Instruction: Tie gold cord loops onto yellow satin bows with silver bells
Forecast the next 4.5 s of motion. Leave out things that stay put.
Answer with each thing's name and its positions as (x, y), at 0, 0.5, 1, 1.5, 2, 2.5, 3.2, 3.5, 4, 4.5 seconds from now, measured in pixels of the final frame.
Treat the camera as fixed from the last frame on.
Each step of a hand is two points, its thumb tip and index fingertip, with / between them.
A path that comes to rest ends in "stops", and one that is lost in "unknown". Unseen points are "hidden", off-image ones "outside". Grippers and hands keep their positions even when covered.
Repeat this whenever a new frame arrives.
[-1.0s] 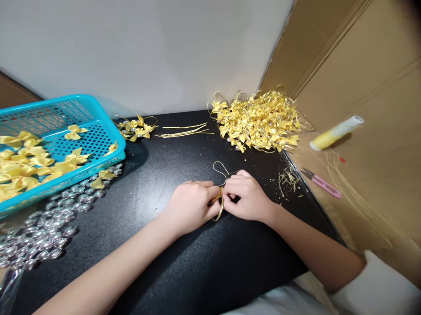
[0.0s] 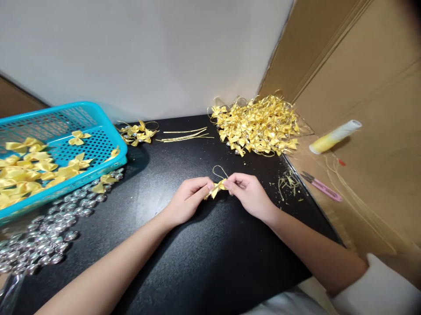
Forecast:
yellow satin bow with bell and cord loop: (218, 188) (215, 185) (217, 185) (219, 186) (213, 188) (214, 192) (224, 200) stops
pink thread snips: (322, 187) (322, 187) (322, 187) (322, 187) (322, 187) (321, 186) (246, 198) stops
left hand: (215, 185)/(207, 200) (211, 182)/(206, 198) (216, 191)/(214, 201) (219, 193)/(217, 204) (212, 188)/(210, 200) (216, 191)/(214, 201) (224, 203)/(228, 207) stops
right hand: (220, 183)/(226, 192) (219, 193)/(224, 198) (225, 193)/(216, 186) (220, 191)/(217, 191) (267, 167)/(266, 164) (318, 187)/(320, 187) (244, 200)/(243, 199) (244, 202)/(243, 198) (245, 203)/(242, 199) (243, 203)/(240, 201)

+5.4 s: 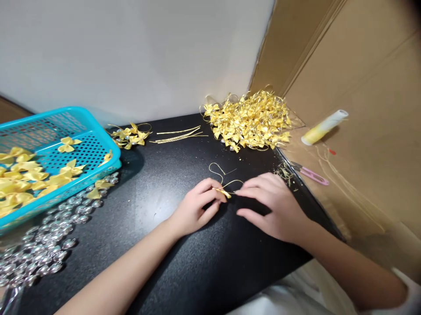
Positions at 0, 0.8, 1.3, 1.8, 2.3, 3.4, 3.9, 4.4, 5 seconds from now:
yellow satin bow with bell and cord loop: (224, 192) (222, 194) (221, 188) (220, 189) (222, 189) (225, 194) (226, 200) (221, 184) (248, 171)
left hand: (220, 201)/(226, 205) (217, 193)/(218, 199) (216, 189)/(216, 187) (223, 192)/(224, 186) (224, 199)/(226, 186) (230, 200)/(229, 190) (230, 205)/(233, 198) (223, 191)/(222, 181) (211, 183)/(207, 178)
right hand: (243, 203)/(242, 193) (226, 187)/(227, 198) (233, 186)/(227, 187) (232, 189)/(237, 184) (231, 185)/(232, 188) (229, 188)/(231, 193) (228, 184)/(230, 188) (230, 186)/(233, 190) (238, 150)/(236, 150)

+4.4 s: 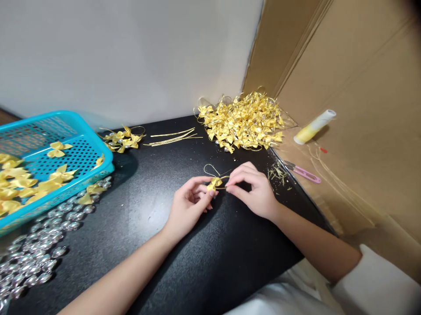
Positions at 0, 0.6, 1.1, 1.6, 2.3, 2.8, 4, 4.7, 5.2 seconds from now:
yellow satin bow with bell and cord loop: (214, 185) (241, 171) (226, 107) hidden hidden hidden hidden hidden hidden
left hand: (217, 192)/(216, 182) (205, 184)/(202, 179) (197, 182)/(195, 184) (195, 180)/(192, 182) (177, 182)/(179, 182) stops
right hand: (224, 187)/(226, 190) (231, 151)/(228, 150) (215, 84)/(216, 83) (200, 101)/(200, 97) (251, 162)/(246, 156) (252, 119)/(253, 115) unknown

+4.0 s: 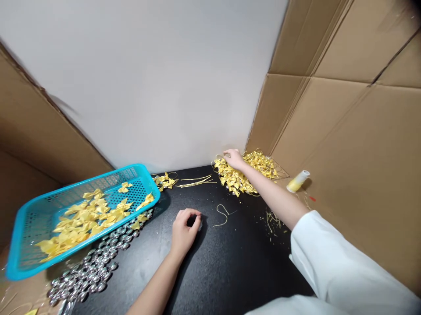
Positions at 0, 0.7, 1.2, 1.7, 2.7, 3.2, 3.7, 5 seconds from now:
needle with thin gold thread: (222, 213) (222, 213) (222, 213) (222, 213) (222, 213) (222, 213) hidden (218, 226)
left hand: (198, 216)/(200, 217) (197, 215)/(198, 216) (197, 216)/(199, 217) (197, 215)/(198, 216) (197, 215)/(197, 215) (197, 215)/(198, 215) (198, 217)/(200, 216) (222, 234)/(222, 242)

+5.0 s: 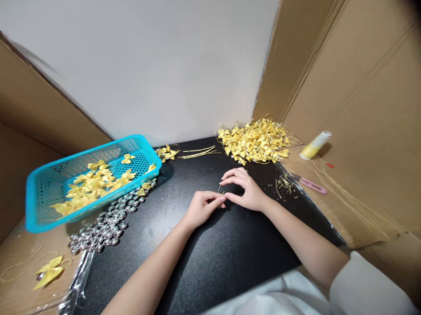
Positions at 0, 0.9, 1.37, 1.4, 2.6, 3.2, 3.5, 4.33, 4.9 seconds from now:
needle with thin gold thread: (222, 192) (224, 190) (222, 193) (222, 193) (221, 193) (214, 180) (209, 187) (212, 182) (211, 184)
left hand: (226, 198)/(226, 207) (224, 195)/(225, 199) (222, 194)/(222, 201) (222, 194)/(222, 201) (218, 189)/(221, 198) (212, 182)/(211, 190) (210, 181)/(209, 190) (215, 187)/(213, 176) (213, 184)/(215, 187)
right hand: (224, 193)/(221, 190) (222, 193)/(221, 190) (221, 194)/(225, 196) (221, 194)/(226, 196) (223, 192)/(222, 194) (226, 167)/(226, 167) (211, 188)/(210, 191) (219, 177)/(220, 182) (213, 183)/(215, 187)

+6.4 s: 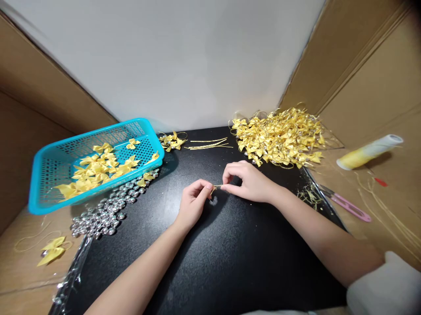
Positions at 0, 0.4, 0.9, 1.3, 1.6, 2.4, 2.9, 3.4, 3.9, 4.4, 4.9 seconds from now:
needle with thin gold thread: (216, 187) (220, 182) (215, 180) (234, 161) (230, 175) (216, 181) (207, 187) (221, 176) (221, 179) stops
left hand: (213, 184)/(213, 195) (210, 182)/(211, 191) (220, 174)/(214, 186) (222, 178)/(218, 188) (209, 187)/(200, 200) (192, 196)/(189, 202) (193, 195)/(186, 182) (217, 168)/(222, 173) (226, 178)/(226, 183) (225, 178)/(223, 184) (221, 174)/(220, 178)
right hand: (222, 187)/(227, 188) (236, 180)/(237, 178) (218, 179)/(214, 182) (251, 144)/(251, 151) (256, 170)/(258, 174) (244, 172)/(243, 176) (232, 179)/(233, 185) (227, 177)/(230, 184) (224, 179)/(225, 175) (224, 178)/(229, 180) (224, 179)/(223, 172)

